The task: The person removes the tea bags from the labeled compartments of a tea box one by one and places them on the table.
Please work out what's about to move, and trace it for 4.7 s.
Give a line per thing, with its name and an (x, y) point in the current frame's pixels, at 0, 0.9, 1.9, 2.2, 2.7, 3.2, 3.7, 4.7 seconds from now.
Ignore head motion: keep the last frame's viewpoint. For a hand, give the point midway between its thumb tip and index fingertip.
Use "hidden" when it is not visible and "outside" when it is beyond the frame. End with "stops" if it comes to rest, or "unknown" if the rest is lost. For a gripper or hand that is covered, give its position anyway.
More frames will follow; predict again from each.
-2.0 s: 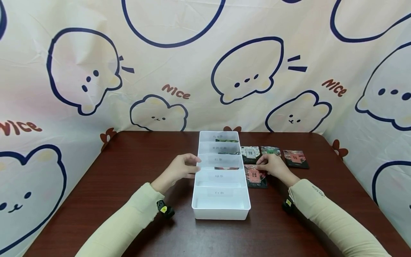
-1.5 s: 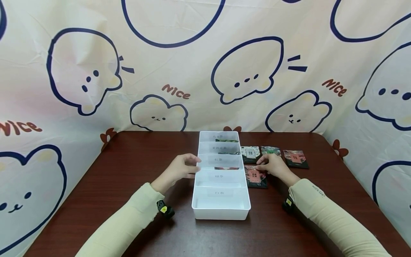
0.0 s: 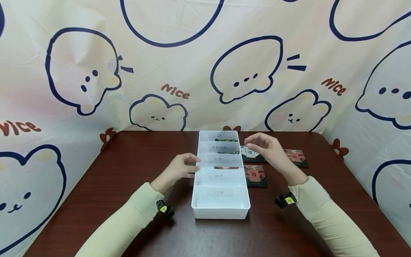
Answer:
red tea bag: (227, 168) (227, 168) (225, 162) (237, 148) (258, 142) (268, 150) (276, 165) (279, 175)
right hand: (242, 144) (225, 166) (226, 156) (240, 138) (261, 130) (269, 139) (274, 151) (274, 163)

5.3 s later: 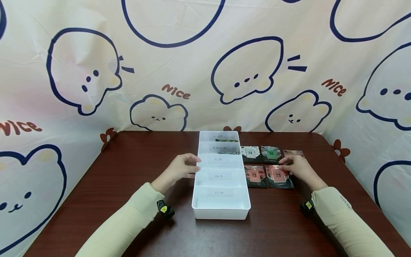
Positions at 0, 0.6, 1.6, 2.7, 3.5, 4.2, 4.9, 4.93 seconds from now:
right hand: (275, 165) (275, 166) (267, 147) (228, 143) (226, 154) (227, 153) (230, 138) (231, 136)

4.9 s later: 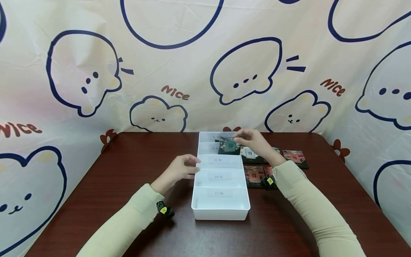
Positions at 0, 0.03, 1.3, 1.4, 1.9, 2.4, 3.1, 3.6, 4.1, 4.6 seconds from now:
teal tea bag: (229, 146) (230, 146) (282, 144) (287, 146) (303, 156) (307, 171) (305, 178) (304, 179) (304, 179) (307, 178)
right hand: (229, 139) (230, 137) (282, 130) (286, 132) (302, 144) (302, 158) (298, 168) (298, 170) (298, 170) (293, 151)

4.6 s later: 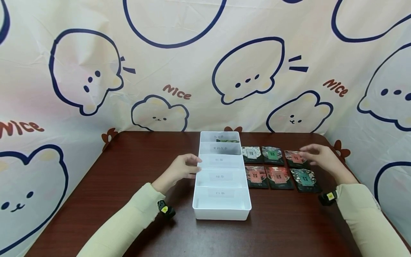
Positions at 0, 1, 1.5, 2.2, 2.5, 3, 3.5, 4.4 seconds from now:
teal tea bag: hidden hidden hidden hidden hidden hidden (228, 151) (234, 142)
right hand: (295, 151) (236, 133) (225, 147) (224, 156) (225, 155) (225, 155) (226, 155) (234, 131)

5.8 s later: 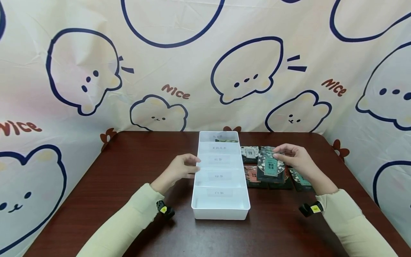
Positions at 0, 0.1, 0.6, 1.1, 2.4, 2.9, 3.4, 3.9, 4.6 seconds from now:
teal tea bag: (271, 167) (272, 171) (265, 189) (261, 198) (260, 202) stops
right hand: (269, 154) (268, 158) (260, 175) (254, 184) (254, 189) (253, 189) (253, 189) (254, 189) (255, 157)

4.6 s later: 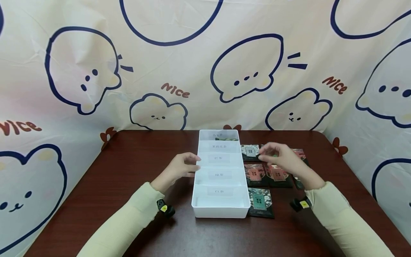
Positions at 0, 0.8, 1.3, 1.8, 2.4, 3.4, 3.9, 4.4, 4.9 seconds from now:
green tea bag: (226, 139) (226, 139) (226, 139) (226, 139) (224, 138) (226, 134) (243, 119) (259, 140) (272, 174)
right hand: (255, 156) (228, 122) (222, 134) (223, 139) (223, 139) (225, 128) (246, 108) (260, 128) (268, 162)

